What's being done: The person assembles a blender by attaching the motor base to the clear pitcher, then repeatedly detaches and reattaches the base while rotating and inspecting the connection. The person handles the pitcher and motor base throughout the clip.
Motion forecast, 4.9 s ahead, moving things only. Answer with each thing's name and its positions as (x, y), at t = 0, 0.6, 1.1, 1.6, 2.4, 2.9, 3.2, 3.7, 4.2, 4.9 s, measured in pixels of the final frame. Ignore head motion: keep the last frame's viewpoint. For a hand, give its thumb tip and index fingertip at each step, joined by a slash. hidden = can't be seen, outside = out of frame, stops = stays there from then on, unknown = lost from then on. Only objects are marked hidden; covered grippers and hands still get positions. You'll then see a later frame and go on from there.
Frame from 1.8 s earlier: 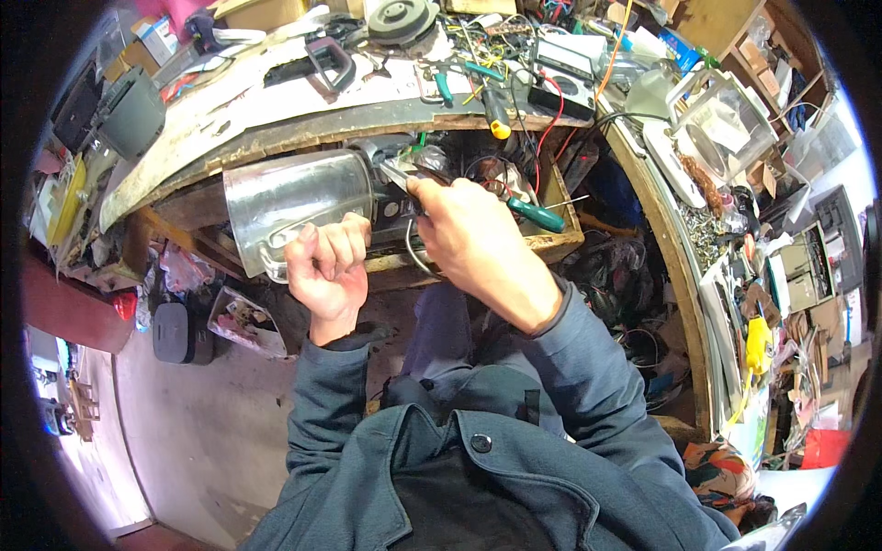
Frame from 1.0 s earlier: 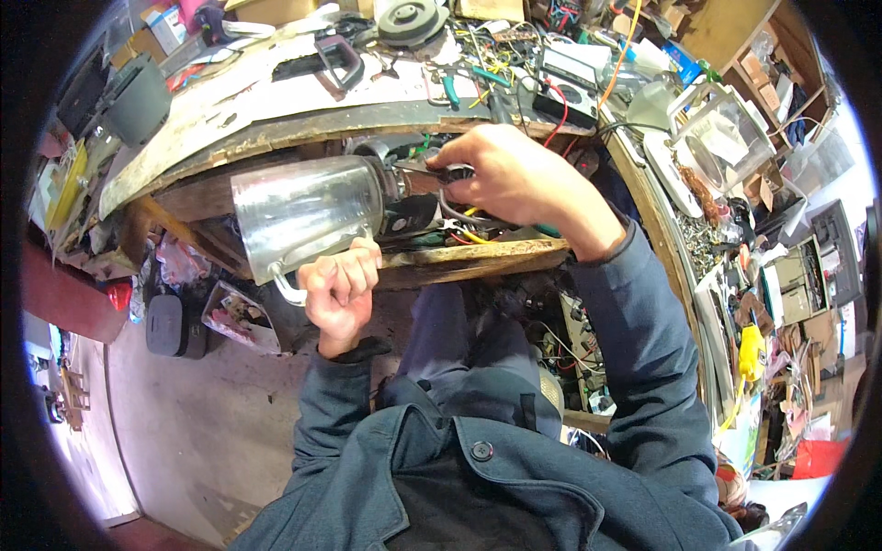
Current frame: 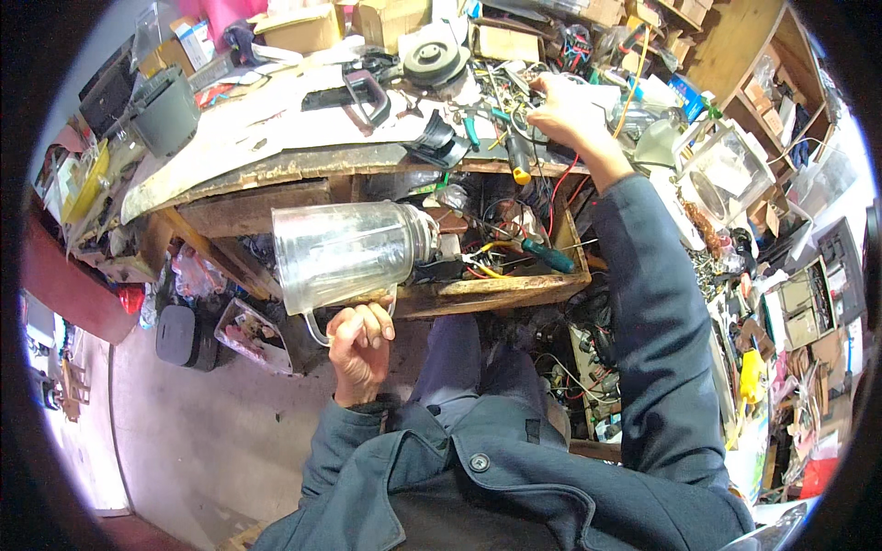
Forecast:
clear glass blender pitcher: (347, 252) (347, 260) (337, 262) (338, 262) (332, 265) (331, 267) (333, 264) (332, 268) (335, 294) (330, 294)
black plastic base housing: (438, 262) (444, 254) (437, 254) (438, 254) (423, 243) (428, 262) (433, 261) (432, 262) (435, 266) (434, 270)
round metal blender base plate with wires: (427, 236) (429, 236) (422, 240) (422, 245) (420, 247) (419, 246) (422, 239) (422, 239) (431, 269) (423, 270)
curved black plastic fragment: (437, 142) (437, 142) (427, 151) (436, 123) stops
left hand: (358, 320)/(359, 343) (335, 328)/(331, 324) (330, 315)/(326, 311) (329, 312)/(326, 309) (327, 312)/(325, 326) (330, 309)/(324, 334) (334, 310)/(327, 328) (333, 314)/(326, 336) (333, 321)/(317, 301) (333, 323)/(321, 296)
right hand: (534, 109)/(532, 84) (466, 170)/(474, 171) (422, 180)/(437, 132) (426, 191)/(419, 179) (408, 206)/(405, 208) (407, 203)/(406, 206) (415, 192)/(407, 209) (420, 176)/(410, 205) (426, 209)/(411, 215) (420, 207)/(410, 221)

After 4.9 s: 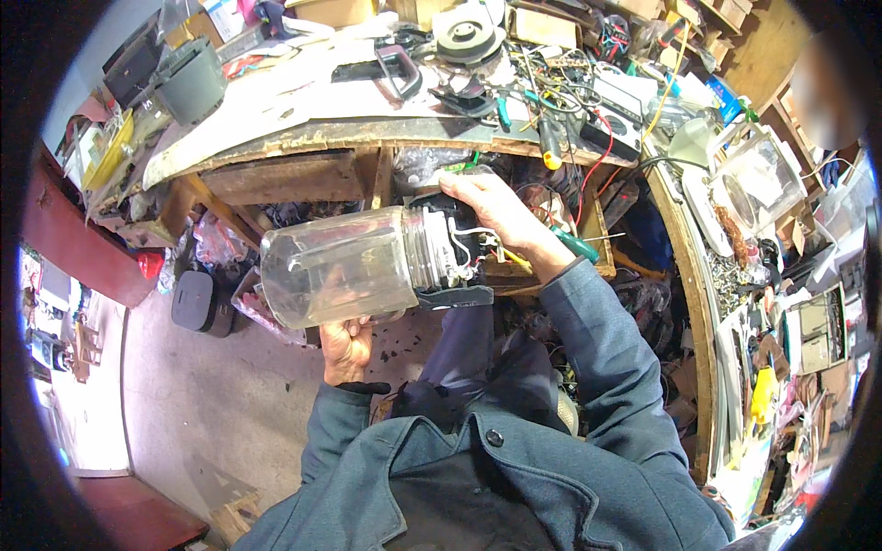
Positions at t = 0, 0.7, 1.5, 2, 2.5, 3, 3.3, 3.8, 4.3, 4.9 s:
clear glass blender pitcher: (347, 266) (310, 274) (287, 274) (298, 266) (329, 254) (330, 238) (331, 227) (258, 114) (243, 83) (282, 60)
black plastic base housing: (455, 248) (446, 251) (408, 247) (430, 243) (448, 230) (472, 214) (475, 200) (474, 191) (469, 192) (467, 194)
round metal blender base plate with wires: (444, 248) (415, 261) (374, 262) (384, 256) (435, 265) (442, 221) (461, 186) stops
left hand: (348, 296)/(338, 267) (312, 305)/(308, 281) (293, 299)/(307, 284) (322, 298)/(319, 306) (342, 305)/(331, 321) (338, 297)/(324, 314) (330, 283)/(318, 297) (253, 171)/(257, 167) (223, 124)/(221, 125) (240, 85)/(239, 83)
right hand: (444, 183)/(434, 197) (471, 195)/(444, 208) (445, 324)/(467, 285) (463, 334)/(455, 310) (497, 280)/(486, 269) (491, 265)/(482, 250) (482, 245)/(491, 226) (480, 243)/(489, 222) stops

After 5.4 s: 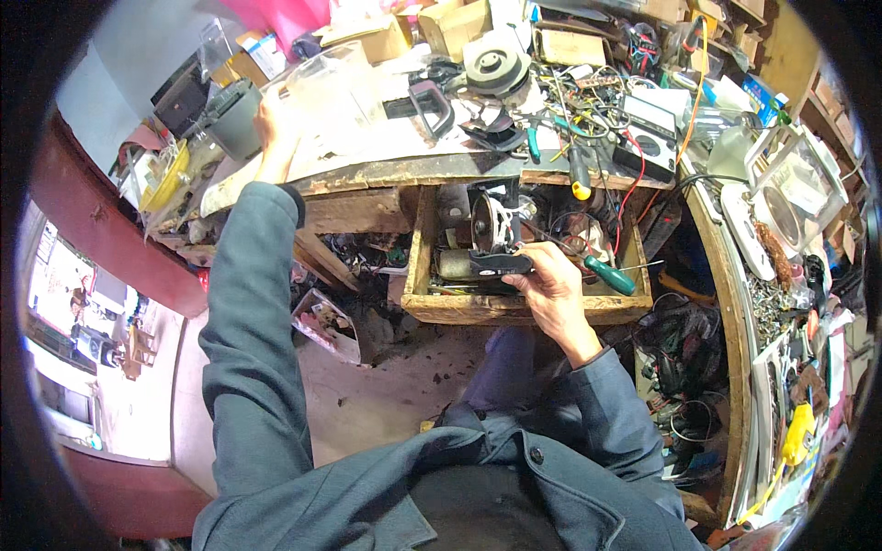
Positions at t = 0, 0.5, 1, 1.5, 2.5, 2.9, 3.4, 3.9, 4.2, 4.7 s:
black plastic base housing: (502, 231) (505, 233) (494, 232) (490, 233) (489, 232) (501, 234) (490, 261) stops
round metal blender base plate with wires: (489, 223) (491, 222) (480, 228) (467, 236) (466, 235) (493, 222) (482, 244) (489, 247) stops
left hand: (298, 95)/(284, 85) (386, 152)/(366, 133) (488, 238)/(488, 218) (468, 251)/(475, 223) (464, 251)/(463, 228) (447, 231)/(443, 205) (445, 272)/(460, 231) (454, 262)/(460, 216) (456, 260)/(461, 217) (454, 253)/(462, 221)
right hand: (506, 279)/(514, 256) (513, 276)/(521, 256) (505, 285)/(508, 264) (503, 286)/(502, 268) (503, 288)/(504, 268) (518, 282)/(525, 256) (516, 311)/(509, 273) (505, 239)/(506, 236) stops

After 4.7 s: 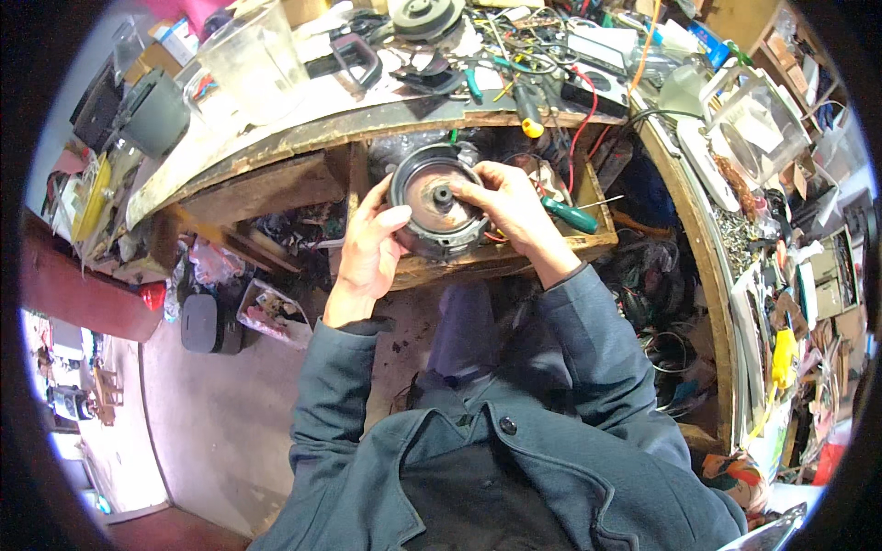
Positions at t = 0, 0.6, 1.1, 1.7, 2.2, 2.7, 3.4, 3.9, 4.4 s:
black plastic base housing: (440, 209) (437, 211) (437, 214) (435, 218) (433, 216) (437, 213) (432, 207) (421, 201) (423, 203)
round metal blender base plate with wires: (441, 196) (439, 197) (439, 202) (437, 208) (435, 204) (439, 200) (434, 194) (420, 187) (424, 191)
left hand: (404, 209)/(408, 174) (397, 200)/(411, 175) (397, 224)/(403, 167) (402, 236)/(395, 164) (401, 229)/(394, 165) (403, 224)/(393, 167) (395, 211)/(399, 170) (371, 200)/(395, 184) (382, 205)/(397, 175)

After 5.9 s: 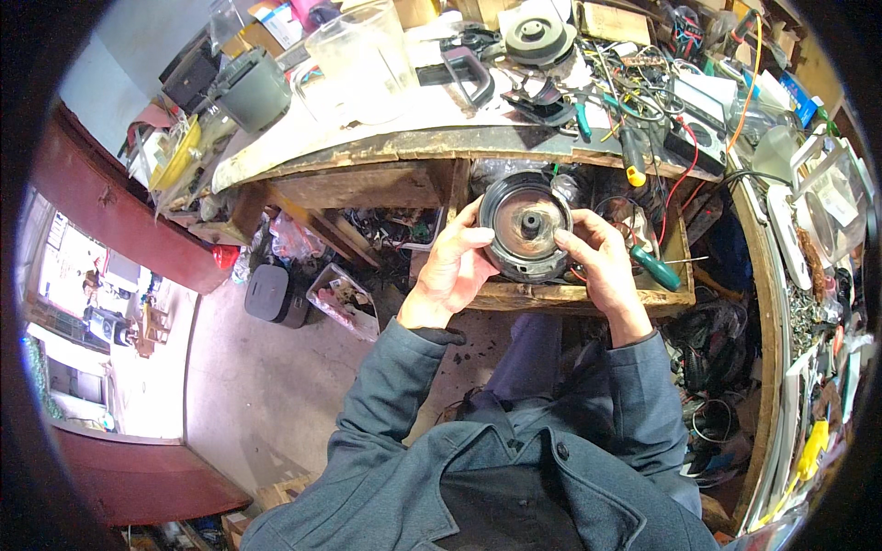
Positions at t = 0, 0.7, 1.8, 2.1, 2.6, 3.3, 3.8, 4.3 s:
black plastic base housing: (526, 234) (526, 234) (530, 235) (530, 235) (527, 236) (473, 219) (502, 255) (527, 276)
round metal blender base plate with wires: (529, 223) (530, 225) (533, 225) (534, 225) (531, 225) (473, 205) (487, 240) (497, 265)
left hand: (489, 228)/(508, 197) (489, 232)/(502, 194) (493, 234)/(505, 197) (493, 234)/(505, 197) (492, 238)/(504, 193) (438, 228)/(496, 206) (461, 246)/(498, 226) (456, 241)/(465, 228)
right hand: (558, 235)/(555, 225) (560, 235)/(554, 221) (568, 233)/(561, 220) (570, 233)/(563, 217) (562, 236)/(559, 219) (521, 293)/(565, 190) (505, 339)/(583, 199) (507, 339)/(567, 223)

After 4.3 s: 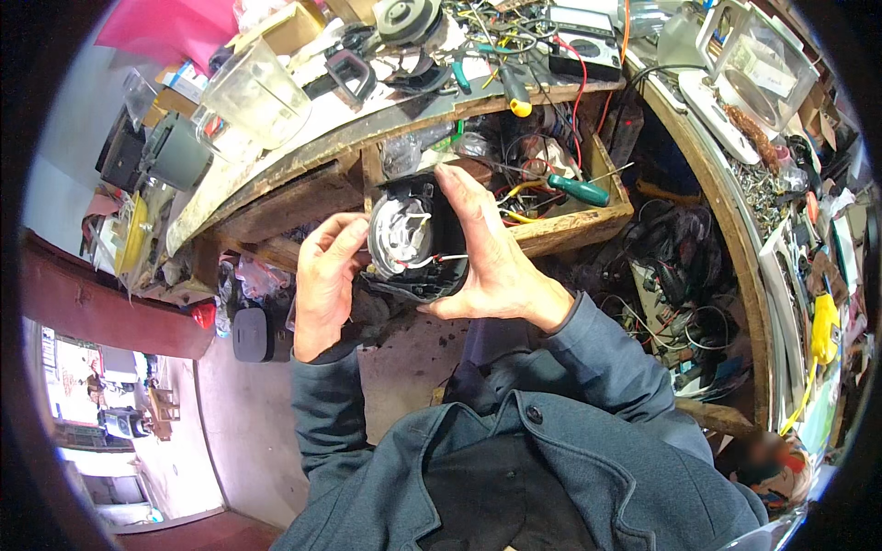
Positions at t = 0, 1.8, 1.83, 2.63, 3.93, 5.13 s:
black plastic base housing: (427, 234) (430, 246) (431, 247) (432, 248) (436, 240) (460, 193)
round metal blender base plate with wires: (401, 234) (409, 243) (410, 243) (412, 245) (391, 236) (439, 34)
left hand: (360, 225)/(370, 211) (382, 235)/(385, 227) (384, 234)/(386, 226) (389, 240)/(393, 231) (366, 235)/(366, 229) (455, 42)/(453, 28)
right hand: (437, 301)/(442, 173) (442, 298)/(419, 190) (443, 299)/(423, 187) (449, 303)/(429, 193) (453, 310)/(457, 178) (480, 257)/(494, 130)

